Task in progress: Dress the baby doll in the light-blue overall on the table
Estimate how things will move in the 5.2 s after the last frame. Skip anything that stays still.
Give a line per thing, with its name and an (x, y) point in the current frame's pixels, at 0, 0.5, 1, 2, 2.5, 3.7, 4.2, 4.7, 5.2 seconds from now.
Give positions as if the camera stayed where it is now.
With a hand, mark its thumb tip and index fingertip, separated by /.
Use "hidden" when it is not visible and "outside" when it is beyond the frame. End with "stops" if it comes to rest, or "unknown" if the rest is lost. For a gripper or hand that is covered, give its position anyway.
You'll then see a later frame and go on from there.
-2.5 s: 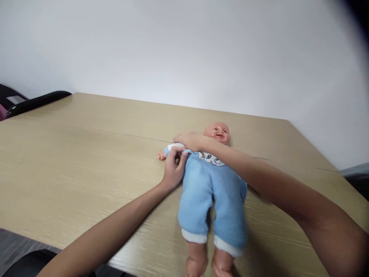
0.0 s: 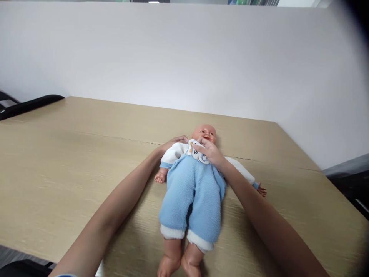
right hand: (192, 144)/(197, 147) (196, 146)/(198, 148) (199, 154)/(201, 151) (250, 187)/(252, 173) (233, 158)/(236, 148) unknown

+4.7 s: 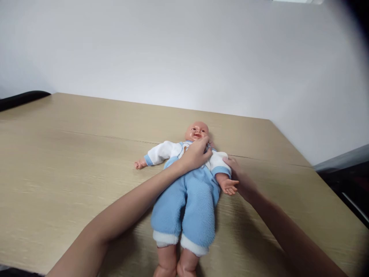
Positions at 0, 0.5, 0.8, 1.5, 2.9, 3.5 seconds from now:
left hand: (209, 149)/(212, 148) (211, 151)/(215, 150) (210, 150)/(210, 148) (220, 163)/(216, 161) (220, 169)/(222, 163) (227, 166)/(228, 158)
right hand: (222, 156)/(218, 157) (222, 173)/(225, 168) (242, 173)/(241, 171) (225, 182)/(224, 176) (220, 176)/(223, 172) (239, 175)/(245, 164)

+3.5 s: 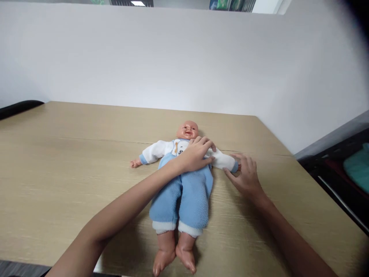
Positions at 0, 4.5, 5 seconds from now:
light-blue fleece overall: (183, 183) (143, 167) (154, 171)
right hand: (226, 167)/(231, 156) (173, 161)/(177, 163) (190, 171)/(196, 177)

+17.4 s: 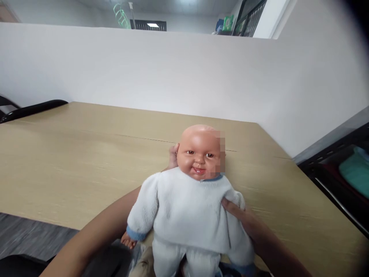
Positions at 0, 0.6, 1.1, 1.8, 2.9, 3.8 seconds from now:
baby doll in white outfit: (191, 219) (190, 177) (187, 161) stops
right hand: (219, 194)/(213, 193) (213, 165)/(208, 164) (208, 176)/(214, 161) (210, 177)/(213, 161) stops

